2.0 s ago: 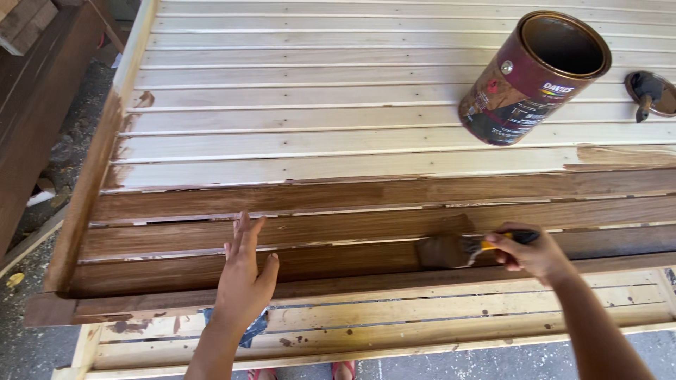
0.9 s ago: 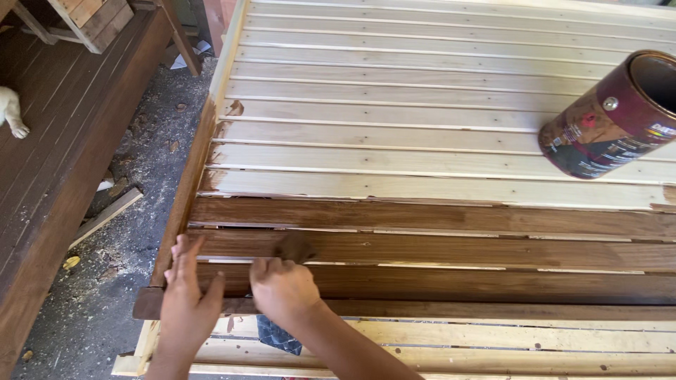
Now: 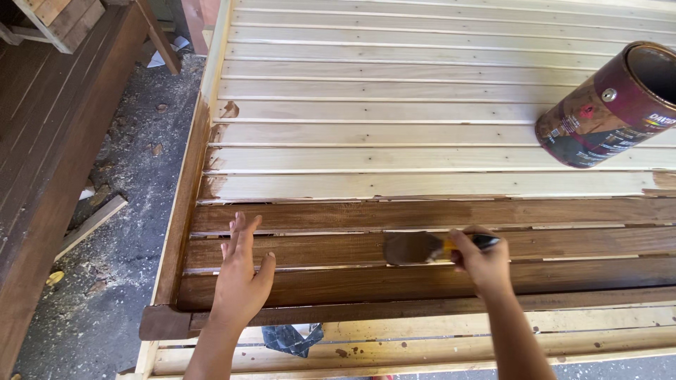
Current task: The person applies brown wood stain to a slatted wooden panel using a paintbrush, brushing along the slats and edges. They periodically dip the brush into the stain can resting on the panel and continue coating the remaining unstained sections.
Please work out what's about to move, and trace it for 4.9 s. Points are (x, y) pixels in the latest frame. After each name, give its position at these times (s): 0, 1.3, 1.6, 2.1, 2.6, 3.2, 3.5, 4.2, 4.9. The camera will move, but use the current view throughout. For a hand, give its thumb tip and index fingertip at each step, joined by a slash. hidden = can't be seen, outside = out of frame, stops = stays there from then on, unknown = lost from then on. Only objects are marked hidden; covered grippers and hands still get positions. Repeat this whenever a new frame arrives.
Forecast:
paintbrush with yellow and black handle: (439, 246) (409, 257) (508, 261) (452, 260) (650, 252) (383, 251) (418, 218) (522, 218) (198, 214)
left hand: (270, 254)/(256, 216) (348, 268)/(332, 232) (355, 272)/(338, 238) (386, 262)/(371, 228) (379, 251)/(369, 215) (309, 246)/(294, 206) (310, 234)/(295, 197) (320, 231)/(308, 196) (148, 285)/(115, 250)
right hand: (452, 231)/(452, 238) (426, 267)/(421, 256) (522, 272)/(514, 258) (467, 268)/(459, 259) (664, 250)/(660, 242) (362, 264)/(367, 260) (426, 206)/(424, 212) (506, 221)/(505, 217) (180, 217)/(192, 218)

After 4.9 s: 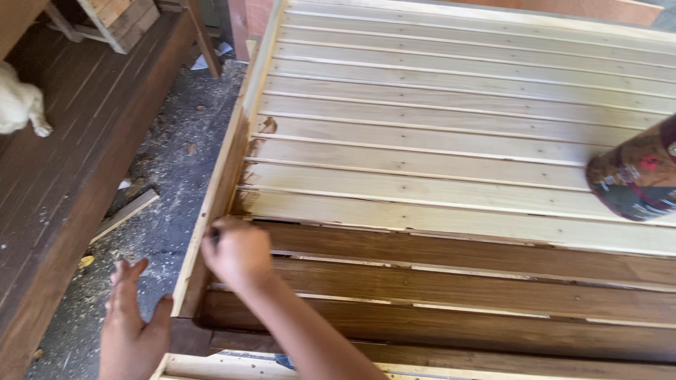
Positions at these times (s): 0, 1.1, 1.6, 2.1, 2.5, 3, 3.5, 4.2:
paintbrush with yellow and black handle: (224, 231) (425, 238) (637, 270) outside (626, 284) (478, 275) outside outside
left hand: (168, 298)/(142, 260) (299, 263)/(288, 225) (464, 282)/(455, 243) (498, 299)/(487, 259) (484, 308)/(471, 266) (442, 300)/(425, 258) (599, 299)/(588, 260) (613, 308)/(598, 270)
right hand: (207, 233)/(217, 235) (437, 223)/(437, 231) (663, 258)/(660, 264) outside (602, 312)/(605, 289) (476, 272)/(476, 277) outside outside

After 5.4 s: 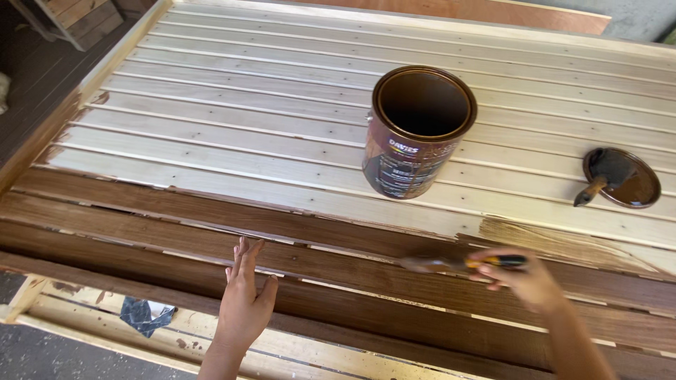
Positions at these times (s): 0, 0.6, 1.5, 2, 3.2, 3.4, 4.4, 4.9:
paintbrush with yellow and black handle: (461, 264) (419, 258) (474, 236) outside (280, 236) (357, 255) outside (506, 335)
left hand: (273, 278)/(259, 242) (297, 279)/(287, 241) (377, 280)/(365, 245) (372, 288)/(357, 253) (231, 312)/(210, 278) (270, 297)/(252, 261) (442, 328)/(427, 287) (356, 330)/(342, 285)
right hand: (483, 266)/(475, 258) (436, 263)/(430, 256) (489, 242)/(479, 236) (671, 272)/outside (288, 224)/(290, 231) (370, 250)/(371, 253) outside (469, 328)/(484, 334)

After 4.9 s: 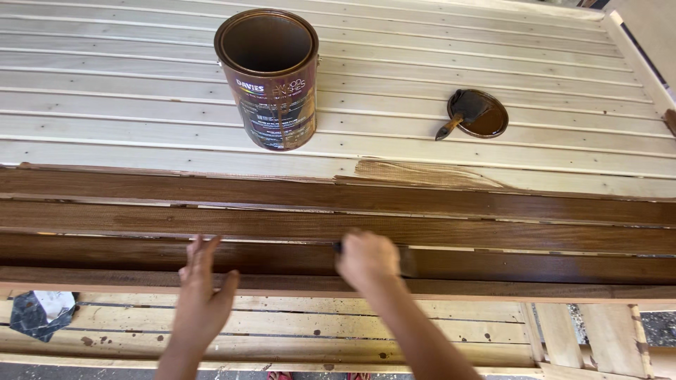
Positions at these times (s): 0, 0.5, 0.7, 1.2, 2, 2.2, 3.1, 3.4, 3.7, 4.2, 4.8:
paintbrush with yellow and black handle: (378, 256) (126, 241) (130, 230) (403, 217) outside (633, 275) (509, 257) outside outside (663, 284) (647, 258)
left hand: (236, 271)/(220, 232) (92, 320)/(60, 284) (109, 307)/(81, 269) (290, 254)/(281, 214) (425, 247)/(419, 213) (418, 251)/(413, 217) (415, 239)/(404, 203) (504, 244)/(495, 210) (540, 250)/(532, 216) (514, 245)/(508, 211) (496, 243)/(489, 208)
right hand: (348, 256)/(362, 260) (98, 242)/(121, 252) (125, 215)/(142, 232) (413, 203)/(417, 212) outside (618, 268)/(629, 263) (519, 250)/(515, 254) outside outside (652, 278)/(662, 277) (623, 264)/(626, 257)

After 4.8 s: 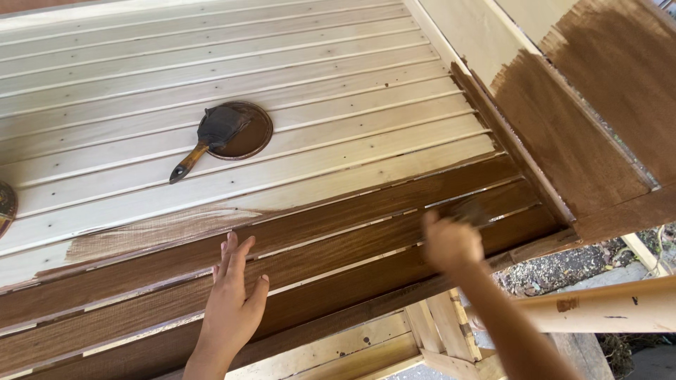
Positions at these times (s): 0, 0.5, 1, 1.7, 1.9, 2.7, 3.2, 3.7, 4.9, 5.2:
paintbrush with yellow and black handle: (456, 222) (452, 206) (430, 192) (114, 282) outside (255, 214) outside (79, 260) outside outside
open maroon can of wood stain: (4, 207) (4, 207) (4, 207) (4, 207) (4, 207) (4, 207) (4, 207) (4, 207) outside outside
left hand: (264, 275)/(250, 236) (257, 263)/(240, 225) (215, 299)/(192, 264) outside outside (78, 365)/(37, 337) outside outside outside outside
right hand: (438, 234)/(441, 225) (444, 205)/(453, 204) (416, 207)/(421, 193) (79, 302)/(86, 297) outside (262, 200)/(266, 202) outside (82, 249)/(89, 247) outside outside

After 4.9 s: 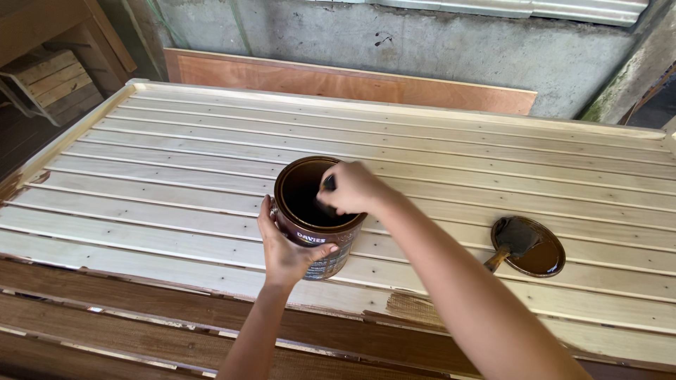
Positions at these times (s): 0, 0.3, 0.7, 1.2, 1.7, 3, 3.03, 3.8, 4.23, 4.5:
paintbrush with yellow and black handle: (328, 192) (334, 186) (342, 177) (414, 177) (529, 184) (571, 268) (570, 268) (604, 289) (500, 317) (565, 333)
open maroon can of wood stain: (320, 217) (326, 219) (323, 218) (373, 217) (446, 216) (490, 193) stops
stained paintbrush with dark bristles and orange-brown handle: (508, 246) (508, 246) (508, 246) (508, 246) (508, 246) (519, 249) (514, 248) (523, 232) stops
round stain-covered can lid: (529, 246) (529, 246) (529, 246) (529, 246) (529, 246) (529, 246) (533, 252) (541, 233) stops
left hand: (337, 246)/(265, 197) (343, 251)/(268, 202) (337, 247)/(262, 199) (392, 240)/(313, 202) (472, 240)/(392, 195) (490, 264)/(488, 248) (492, 270)/(489, 253) (500, 270)/(490, 256) (434, 303)/(418, 286) (460, 309)/(443, 289)
right hand: (323, 197)/(324, 192) (324, 215)/(316, 213) (339, 163)/(345, 172) (407, 156)/(423, 166) (550, 163)/(544, 179) (591, 266)/(580, 267) (590, 265)/(579, 266) (641, 286)/(621, 288) (514, 313)/(513, 314) (579, 326)/(579, 329)

